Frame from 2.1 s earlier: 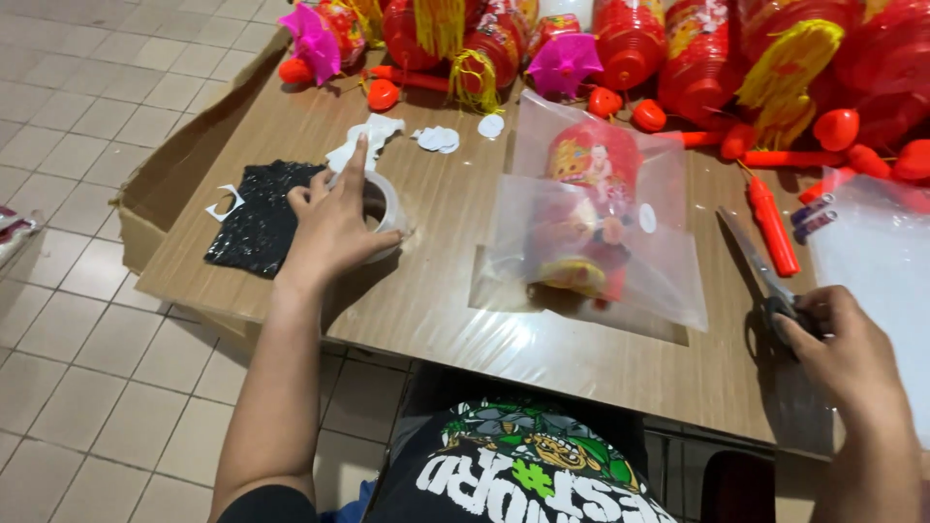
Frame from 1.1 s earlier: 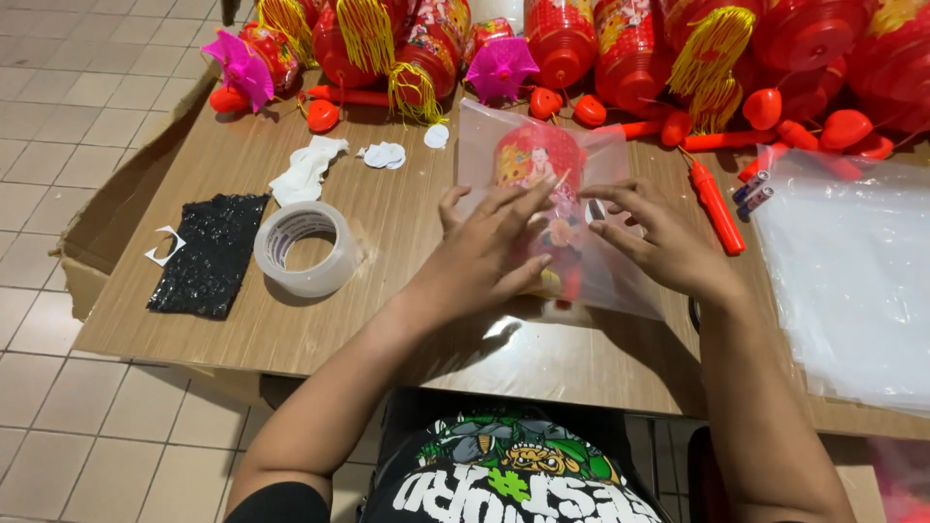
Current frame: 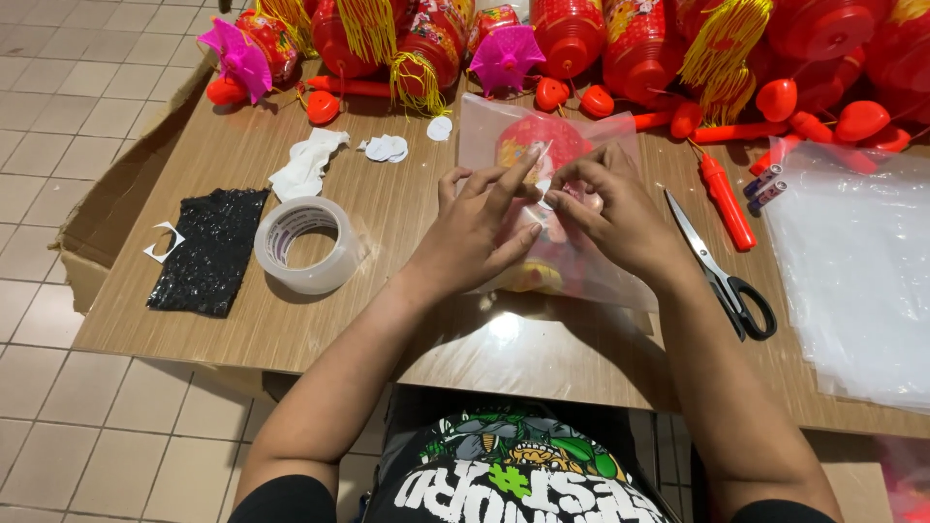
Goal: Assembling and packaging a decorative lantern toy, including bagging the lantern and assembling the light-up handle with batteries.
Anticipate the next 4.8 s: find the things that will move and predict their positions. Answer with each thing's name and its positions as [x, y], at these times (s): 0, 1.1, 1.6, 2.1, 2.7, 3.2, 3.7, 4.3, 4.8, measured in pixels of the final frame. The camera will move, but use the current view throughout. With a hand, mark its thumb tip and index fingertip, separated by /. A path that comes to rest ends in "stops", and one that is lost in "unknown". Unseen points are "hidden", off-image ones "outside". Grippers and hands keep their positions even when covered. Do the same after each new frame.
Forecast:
left hand: [536, 230]/[532, 152] [532, 219]/[522, 141] [547, 263]/[531, 159] [566, 290]/[556, 175] [524, 213]/[540, 139] [518, 216]/[534, 144] [517, 215]/[528, 142] [516, 216]/[524, 141] [514, 213]/[507, 133]
right hand: [550, 202]/[554, 190] [563, 212]/[558, 194] [587, 182]/[586, 152] [589, 193]/[586, 183] [564, 200]/[580, 176] [548, 204]/[554, 178] [546, 218]/[553, 189] [545, 214]/[553, 171] [546, 215]/[550, 203]

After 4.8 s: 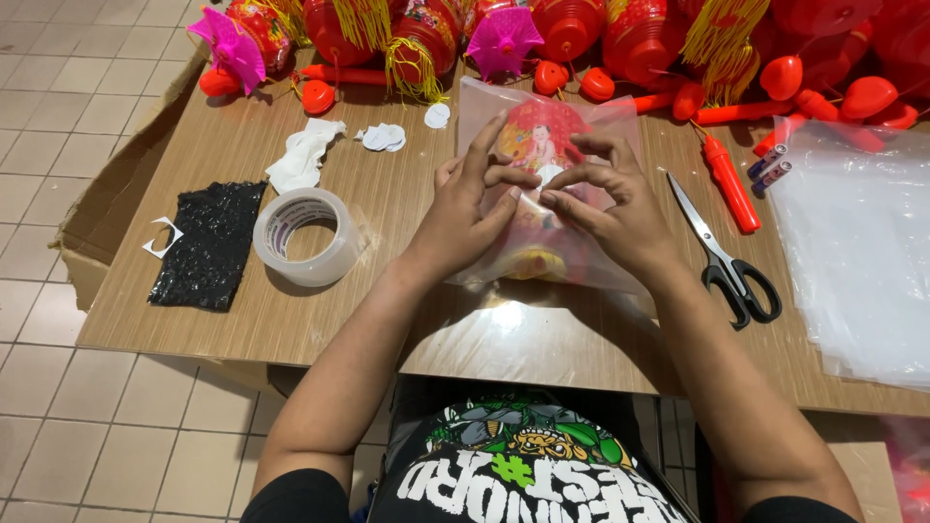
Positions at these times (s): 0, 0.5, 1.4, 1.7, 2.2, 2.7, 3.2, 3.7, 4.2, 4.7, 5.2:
large red lantern in a clear bag: [545, 192] [544, 191] [544, 192] [550, 193] [547, 191] [538, 194] [537, 204] [542, 205] [539, 207] [542, 221] [546, 225]
round white sticker: [551, 177] [551, 181] [551, 180] [551, 180] [545, 180] [540, 181] [529, 189] [534, 194] [511, 260] [507, 242] [527, 234]
left hand: [514, 199]/[505, 116] [513, 197]/[500, 115] [510, 196]/[496, 115] [527, 187]/[522, 111] [570, 228]/[575, 195] [521, 182]/[503, 128] [496, 182]/[461, 176] [488, 192]/[491, 186] [463, 119]/[462, 120] [491, 129]/[481, 143] [476, 124]/[478, 152]
right hand: [546, 200]/[551, 188] [548, 200]/[550, 167] [579, 175]/[590, 114] [632, 182]/[633, 135] [597, 236]/[594, 188] [636, 197]/[651, 174] [581, 217]/[584, 220] [577, 223]/[570, 212] [653, 145]/[610, 148] [606, 124]/[597, 160] [612, 123]/[605, 161]

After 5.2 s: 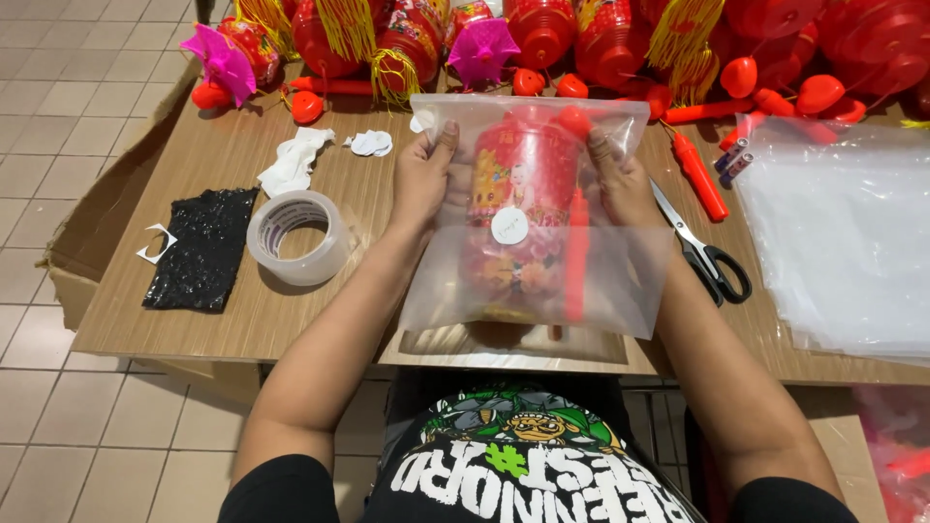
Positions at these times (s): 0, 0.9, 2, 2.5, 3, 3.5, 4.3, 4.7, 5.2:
large red lantern in a clear bag: [526, 215] [525, 220] [524, 226] [561, 244] [806, 401] outside outside outside outside
round white sticker: [509, 225] [508, 242] [511, 212] [528, 251] [794, 383] outside outside outside hidden
empty clear plastic bag: hidden hidden hidden hidden hidden hidden outside outside [903, 235]
left hand: [456, 123]/[460, 150] [435, 119]/[452, 150] [452, 172]/[447, 159] [467, 187]/[468, 175] [525, 199]/[554, 207] [535, 192]/[563, 208] [476, 158]/[504, 170] [443, 142]/[468, 146] [436, 141]/[470, 144]
right hand: [581, 117]/[578, 154] [603, 123]/[568, 160] [602, 156]/[600, 165] [630, 189]/[632, 169] unknown

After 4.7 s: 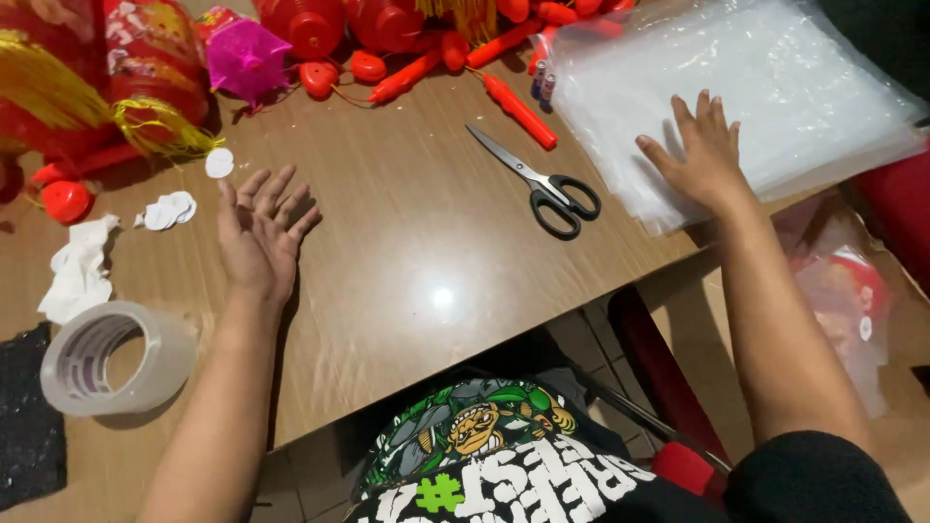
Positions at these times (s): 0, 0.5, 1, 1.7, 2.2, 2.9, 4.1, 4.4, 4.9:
empty clear plastic bag: [734, 109] [696, 97] [584, 157] [388, 261] [404, 266] [414, 279] [402, 257] stops
round white sticker: hidden hidden hidden hidden hidden hidden [169, 217] [150, 213] [187, 154]
left hand: [223, 184]/[267, 172] [213, 188]/[266, 169] [177, 200]/[236, 170] [136, 214]/[168, 171] [410, 283]/[395, 236] [322, 159]/[308, 136] [303, 276]/[305, 287] [293, 283]/[301, 282] [330, 264]/[328, 250]
right hand: [642, 139]/[676, 102] [707, 96]/[697, 86] unknown

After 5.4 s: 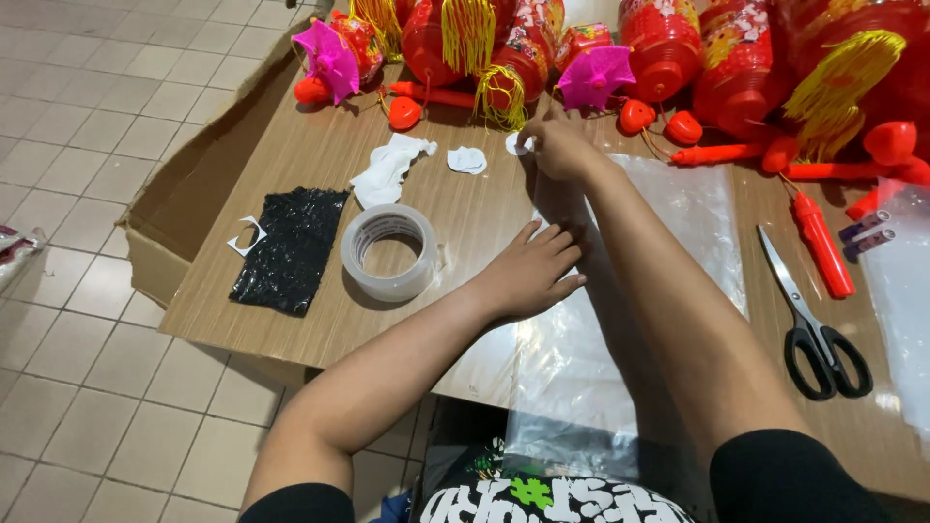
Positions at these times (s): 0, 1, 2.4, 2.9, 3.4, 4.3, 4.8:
small red lantern with pink umbrella top: [350, 49] [343, 46] outside hidden hidden [612, 213] [601, 209]
red handle tube: hidden hidden [344, 60] [468, 96] [657, 151] [733, 200] [703, 248]
red handle cap on a string: hidden hidden hidden hidden hidden [724, 176] [658, 197]
left hand: [584, 279]/[582, 256] [433, 61]/[423, 52] outside unknown
right hand: [541, 145]/[516, 149] [636, 298]/[632, 256] [672, 269]/[661, 241] [672, 266]/[668, 235] [790, 169]/[736, 157] [709, 216]/[723, 196] [686, 231]/[668, 215]

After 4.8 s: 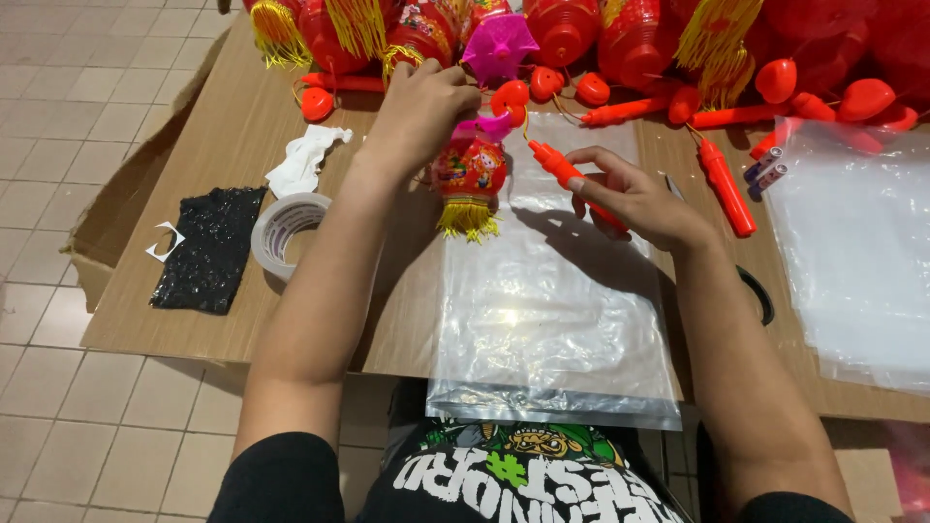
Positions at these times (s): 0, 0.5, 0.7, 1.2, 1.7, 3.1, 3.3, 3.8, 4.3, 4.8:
small red lantern with pink umbrella top: [469, 169] [450, 161] [432, 135] stops
red handle tube: [593, 199] [583, 206] [580, 203] [568, 188] [555, 190] [548, 189] [547, 192] [560, 182] [558, 184] [557, 192]
red handle cap on a string: [545, 154] [540, 188] [540, 189] hidden hidden [511, 176] [513, 181] [506, 179] [517, 180] [503, 250]
left hand: [478, 121]/[467, 118] [547, 200]/[553, 173] [548, 202]/[549, 183] [533, 163]/[519, 189] [526, 160]/[505, 190] [526, 177]/[508, 180] [528, 172]/[500, 198] [536, 180]/[530, 162] [526, 160]/[507, 186] [556, 211]/[540, 181]
right hand: [572, 184]/[559, 171] [581, 208]/[571, 219] [577, 208]/[565, 216] [554, 214]/[558, 173] [550, 211]/[551, 182] [538, 206]/[549, 180] [542, 210]/[551, 185] [535, 202]/[535, 175] [540, 202]/[543, 176] [552, 175]/[559, 148]

